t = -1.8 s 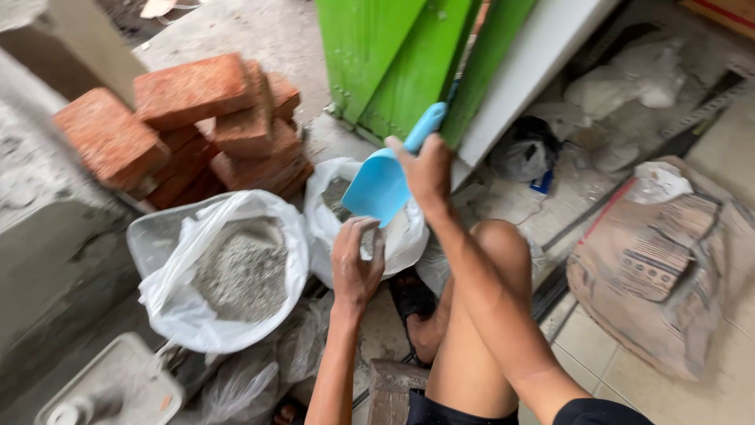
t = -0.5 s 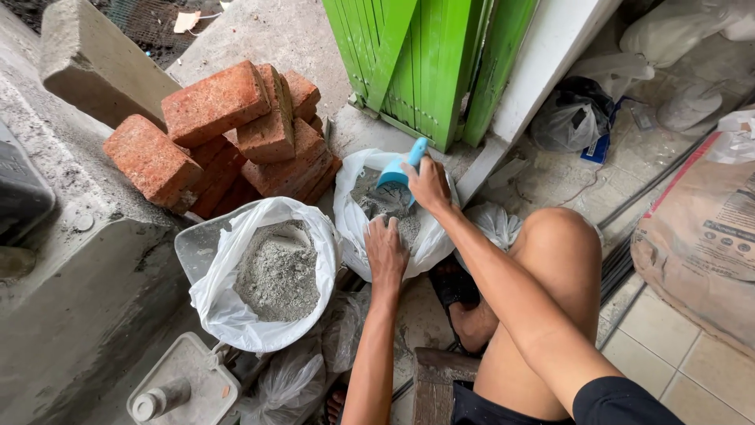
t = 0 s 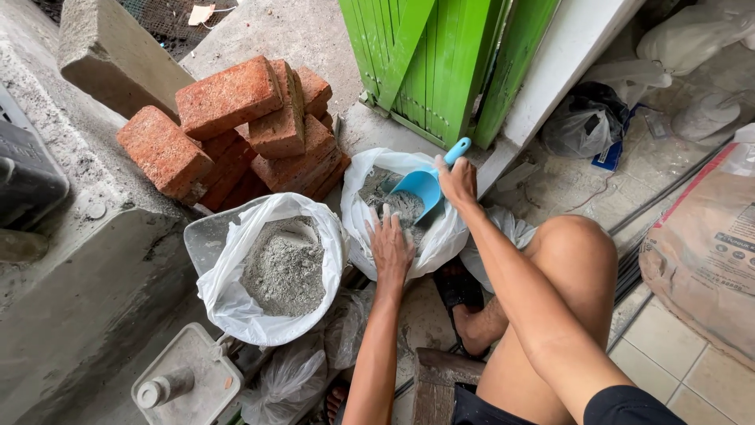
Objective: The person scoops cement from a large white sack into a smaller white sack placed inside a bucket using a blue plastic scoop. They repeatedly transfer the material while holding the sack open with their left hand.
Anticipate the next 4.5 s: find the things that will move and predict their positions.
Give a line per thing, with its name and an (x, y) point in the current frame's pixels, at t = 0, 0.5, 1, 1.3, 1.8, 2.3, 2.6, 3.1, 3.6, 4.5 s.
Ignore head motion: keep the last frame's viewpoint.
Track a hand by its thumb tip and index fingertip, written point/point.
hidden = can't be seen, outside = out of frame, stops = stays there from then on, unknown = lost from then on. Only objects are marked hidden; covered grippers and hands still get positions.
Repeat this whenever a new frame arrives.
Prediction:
blue plastic scoop: (425, 183) (419, 196) (415, 191) (416, 194) (420, 202) (416, 207) (424, 201) (431, 178) (428, 129) (324, 170)
left hand: (407, 236)/(398, 218) (386, 244)/(374, 222) (379, 234)/(385, 237) (381, 234)/(386, 240) (388, 243)/(392, 234) (389, 242)/(393, 238) (387, 243)/(390, 233) (401, 231)/(406, 222) (352, 227)/(356, 217) (241, 282)/(238, 275)
right hand: (435, 158)/(445, 172) (425, 178)/(442, 178) (420, 180)/(431, 189) (424, 183)/(433, 193) (424, 192)/(436, 204) (415, 199)/(426, 208) (427, 191)/(438, 201) (440, 162)/(453, 172) (435, 101)/(447, 111) (320, 147)/(343, 155)

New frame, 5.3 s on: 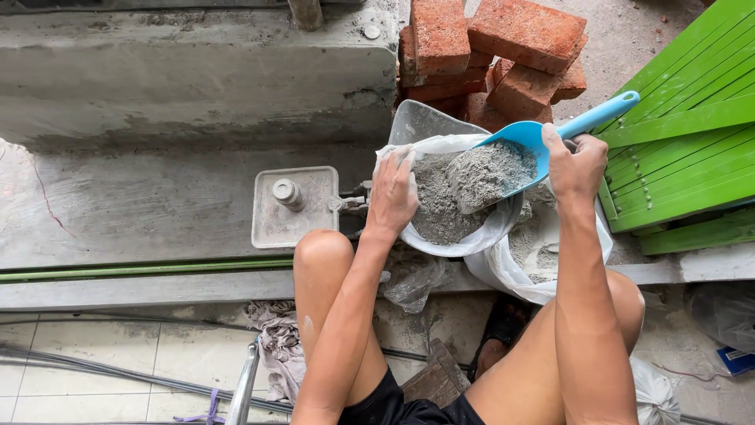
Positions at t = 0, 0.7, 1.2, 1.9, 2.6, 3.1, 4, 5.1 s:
blue plastic scoop: (528, 151) (522, 168) (539, 168) (533, 174) (514, 172) (511, 169) (538, 177) (540, 182)
left hand: (409, 175)/(414, 155) (403, 174)/(412, 157) (413, 170)/(419, 147) (431, 171)/(437, 158) (435, 164)/(437, 151) (438, 150)/(438, 142) (439, 166)/(440, 152) (399, 174)/(407, 162)
right hand: (545, 130)/(556, 138) (576, 112)/(581, 151) (607, 119)/(603, 154) (595, 126)/(594, 162) (575, 127)/(574, 162) (575, 129)/(570, 164) (616, 154)/(607, 185) (616, 155)/(607, 187)

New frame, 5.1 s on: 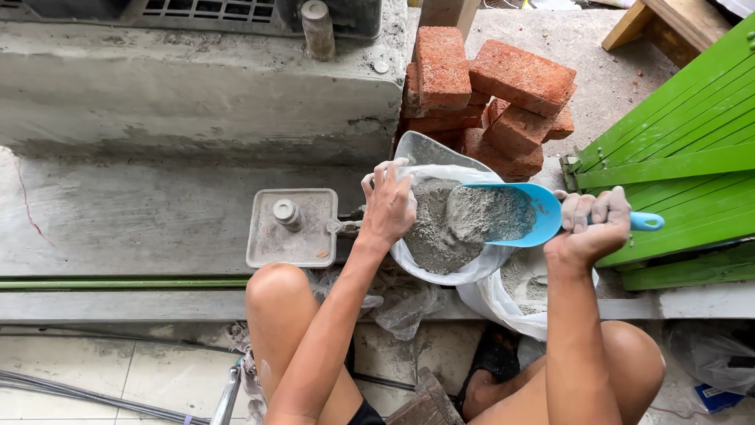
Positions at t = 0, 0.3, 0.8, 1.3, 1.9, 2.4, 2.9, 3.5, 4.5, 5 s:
blue plastic scoop: (537, 215) (533, 214) (541, 214) (542, 220) (541, 218) (546, 217) (548, 216) (531, 221) (509, 216) (531, 219)
left hand: (400, 200)/(409, 188) (397, 192)/(409, 172) (401, 198)/(407, 178) (404, 196)/(412, 177) (400, 194)/(409, 177) (401, 194)/(410, 179) (412, 199)/(414, 174) (408, 197)/(416, 174) (414, 196)/(418, 171) (427, 187)/(424, 161)
right hand: (608, 194)/(600, 223) (604, 194)/(598, 224) (622, 195)/(612, 226) (619, 199)/(609, 228) (618, 200)/(606, 230) (636, 200)/(620, 230) (626, 206)/(605, 241) (597, 225)/(588, 256) (551, 220)/(539, 249) (568, 231)/(576, 262)

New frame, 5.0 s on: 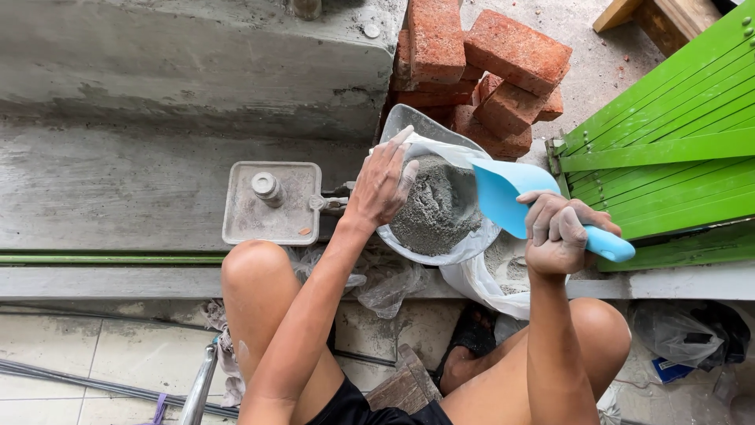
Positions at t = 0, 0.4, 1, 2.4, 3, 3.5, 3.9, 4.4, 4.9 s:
blue plastic scoop: (524, 201) (505, 198) (488, 203) (481, 208) (471, 221) (471, 202) (435, 225) (496, 197) (442, 213)
left hand: (417, 164)/(415, 137) (419, 163)/(411, 148) (420, 162)/(413, 146) (417, 163)/(410, 147) (413, 162)/(409, 148) (406, 165)/(404, 152) (407, 163)/(405, 150) (404, 168)/(407, 154) (409, 165)/(410, 145)
right hand: (561, 215)/(566, 246) (530, 215)/(527, 245) (518, 208)/(509, 237) (529, 195)/(518, 226) (504, 233)/(514, 264) (493, 223)/(500, 250) (446, 236)/(458, 254) (517, 220)/(536, 249) (463, 233)/(475, 257)

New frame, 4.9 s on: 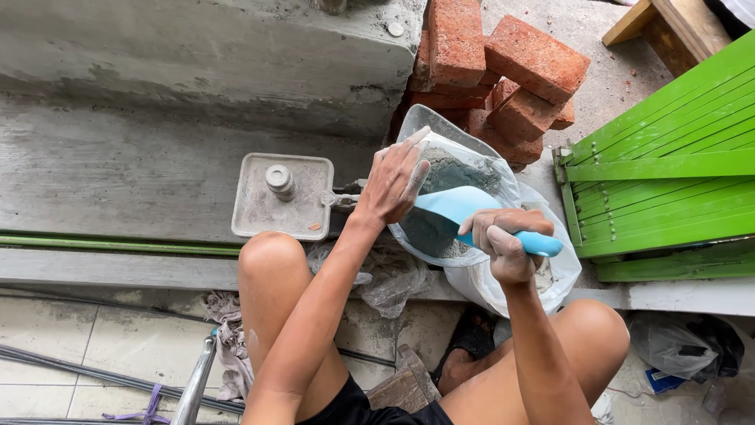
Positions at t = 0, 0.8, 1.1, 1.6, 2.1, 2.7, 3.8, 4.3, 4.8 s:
blue plastic scoop: (466, 213) (474, 205) (520, 206) (478, 206) (515, 187) (528, 187) (519, 199) (493, 199) (483, 210)
left hand: (430, 164)/(430, 144) (427, 167)/(433, 144) (432, 166)/(437, 136) (434, 162)/(433, 149) (406, 157)/(390, 153) (403, 150)/(392, 169) (430, 173)/(417, 145) (436, 159)/(432, 143) (429, 140)/(425, 146)
right hand: (488, 234)/(496, 258) (484, 224)/(490, 239) (563, 217)/(576, 238) (526, 182)/(526, 200) (578, 178)/(569, 208) (554, 173)/(542, 193) (535, 214)/(554, 214) (500, 210)/(516, 207) (493, 213)/(510, 214)

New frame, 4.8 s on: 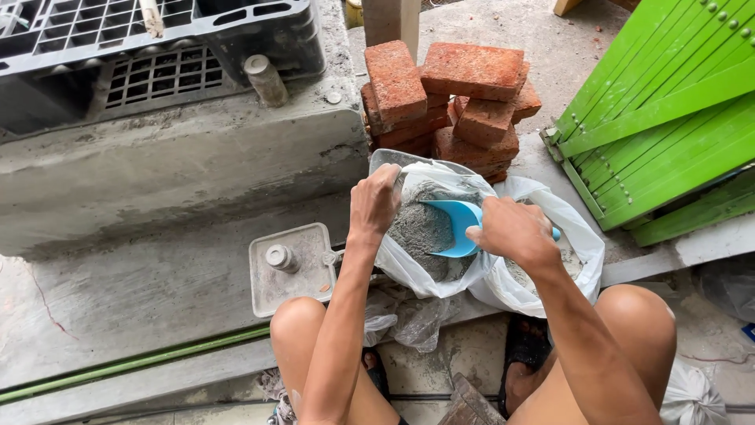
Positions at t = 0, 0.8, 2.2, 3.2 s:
blue plastic scoop: (462, 228) (495, 213) (480, 207) (501, 189)
left hand: (396, 180)/(394, 186) (386, 183)/(381, 187) (364, 205)/(354, 211) (390, 191)/(386, 186)
right hand: (471, 229)/(491, 222) (512, 213)/(544, 231) (508, 217)/(514, 198) (519, 216)/(532, 206)

